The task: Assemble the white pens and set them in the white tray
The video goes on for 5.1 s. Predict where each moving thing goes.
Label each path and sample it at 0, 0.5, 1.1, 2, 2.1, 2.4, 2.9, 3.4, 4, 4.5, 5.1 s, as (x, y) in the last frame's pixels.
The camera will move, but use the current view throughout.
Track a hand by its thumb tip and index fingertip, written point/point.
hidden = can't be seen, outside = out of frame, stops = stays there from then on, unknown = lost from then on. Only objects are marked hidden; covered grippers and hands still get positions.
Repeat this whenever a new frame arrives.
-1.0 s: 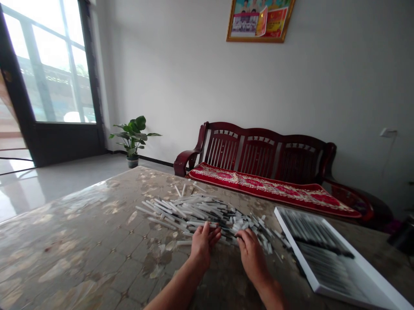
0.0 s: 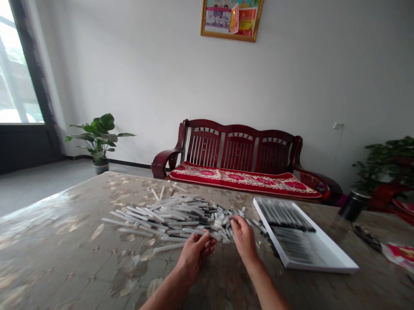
white pen barrel: (198, 232) (198, 229) (197, 229) (203, 232) (202, 231) (204, 231) (206, 233) (207, 233) (201, 220) (212, 226) (218, 233)
right hand: (234, 222)/(228, 219) (242, 230)/(239, 229) (226, 232)/(223, 231) (220, 232)/(216, 234) (220, 232)/(216, 234) (218, 230)/(215, 237) (218, 229)/(215, 242) (218, 230)/(217, 241) (246, 231)/(243, 228) (251, 237)/(245, 231) (235, 229)/(229, 225)

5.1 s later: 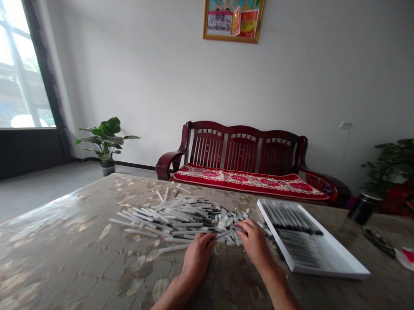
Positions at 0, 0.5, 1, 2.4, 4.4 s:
white pen barrel: (222, 234) (223, 234) (221, 235) (274, 227) hidden
left hand: (213, 241)/(217, 238) (213, 241)/(218, 238) (211, 242)/(217, 239) (210, 245)/(215, 238) (217, 254)/(222, 263)
right hand: (239, 231)/(233, 226) (242, 233)/(232, 227) (235, 237)/(227, 233) (280, 233)/(277, 236) (203, 241)/(198, 244)

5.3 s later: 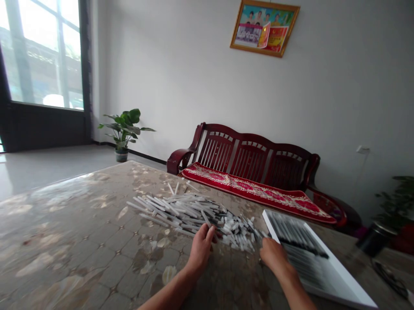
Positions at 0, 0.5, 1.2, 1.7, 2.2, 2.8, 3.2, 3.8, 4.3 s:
white pen barrel: (206, 220) (205, 226) (207, 229) (217, 236) (211, 228) (205, 227) (205, 227) (208, 229) (210, 228)
thin pen refill: hidden (244, 242) (231, 245) (231, 242) hidden hidden hidden hidden hidden
left hand: (216, 226)/(215, 234) (207, 222)/(206, 225) (210, 220)/(208, 227) (223, 233)/(220, 239) (212, 226)/(209, 228) stops
right hand: (266, 248)/(261, 248) (251, 252)/(246, 253) (245, 255)/(238, 258) (229, 240)/(233, 243) (256, 241)/(251, 238) (265, 244)/(258, 235) (252, 239)/(244, 229) (250, 232)/(247, 231) (235, 235)/(235, 236)

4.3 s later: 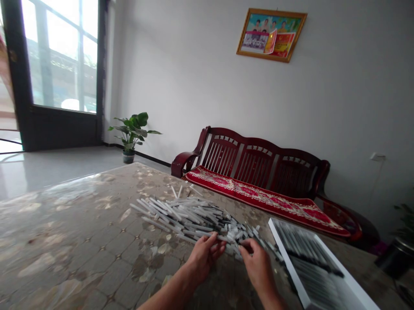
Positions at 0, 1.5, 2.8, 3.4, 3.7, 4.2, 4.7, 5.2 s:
white pen barrel: (213, 236) (220, 241) (221, 242) (224, 243) (224, 242) (224, 244) (226, 248) (227, 246)
left hand: (217, 234)/(213, 236) (221, 237)/(217, 241) (224, 237)/(220, 240) (228, 241)/(223, 244) (228, 242)/(222, 246) (228, 242)/(222, 247) (229, 244)/(223, 247) (231, 245)/(224, 247)
right hand: (240, 245)/(239, 246) (237, 248)/(233, 247) (235, 248)/(234, 246) (238, 248)/(234, 254) (237, 247)/(233, 257) (233, 250)/(231, 255) (234, 248)/(229, 260) (236, 248)/(231, 262)

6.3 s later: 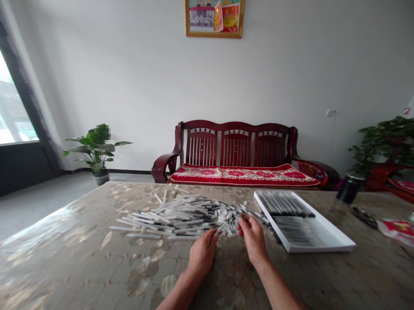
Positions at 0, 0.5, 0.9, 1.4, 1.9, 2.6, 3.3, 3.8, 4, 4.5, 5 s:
white pen barrel: (221, 228) (223, 229) (223, 230) (221, 230) (222, 224) (299, 223) hidden hidden hidden hidden hidden
translucent pen cap: (240, 219) (234, 222) (232, 227) hidden hidden hidden hidden hidden hidden hidden hidden
left hand: (216, 234)/(220, 234) (218, 236)/(222, 233) (216, 239)/(221, 238) (213, 237)/(217, 233) (212, 236)/(217, 229) (205, 230)/(209, 222) (185, 221)/(192, 220) (186, 221)/(193, 226) (193, 224)/(199, 224) (198, 222)/(202, 218) (186, 217)/(188, 219)
right hand: (240, 217)/(238, 217) (234, 220)/(233, 221) (229, 223)/(231, 226) (226, 228)/(229, 230) (227, 227)/(222, 221) (311, 230)/(303, 228) (309, 231)/(304, 234) (214, 237)/(212, 235) (218, 230)/(217, 232) (213, 218)/(212, 222) (216, 220)/(214, 218)

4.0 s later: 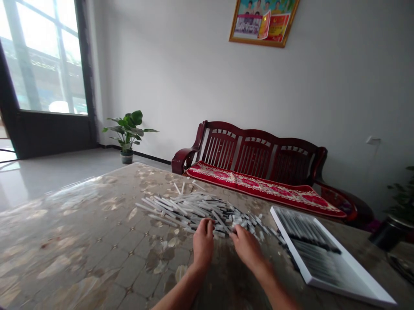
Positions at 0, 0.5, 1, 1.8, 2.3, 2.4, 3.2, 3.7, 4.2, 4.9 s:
white pen barrel: (208, 224) (213, 222) (203, 220) (202, 220) (217, 226) (218, 226) (214, 223) (216, 223) (220, 225) (223, 228)
left hand: (210, 222)/(215, 224) (215, 222)/(219, 219) (203, 213)/(204, 216) (201, 218)/(201, 219) (218, 220)/(218, 225) (218, 222)/(219, 225) (215, 221)/(214, 222) (220, 221)/(215, 223) (221, 221)/(218, 223) (225, 223)/(221, 226)
right hand: (232, 235)/(230, 237) (229, 222)/(227, 225) (230, 224)/(228, 222) (238, 233)/(232, 231) (233, 233)/(228, 231) (229, 233)/(228, 228) (276, 233)/(271, 231) (285, 241)/(280, 245) (242, 233)/(239, 232) (235, 233)/(235, 234)

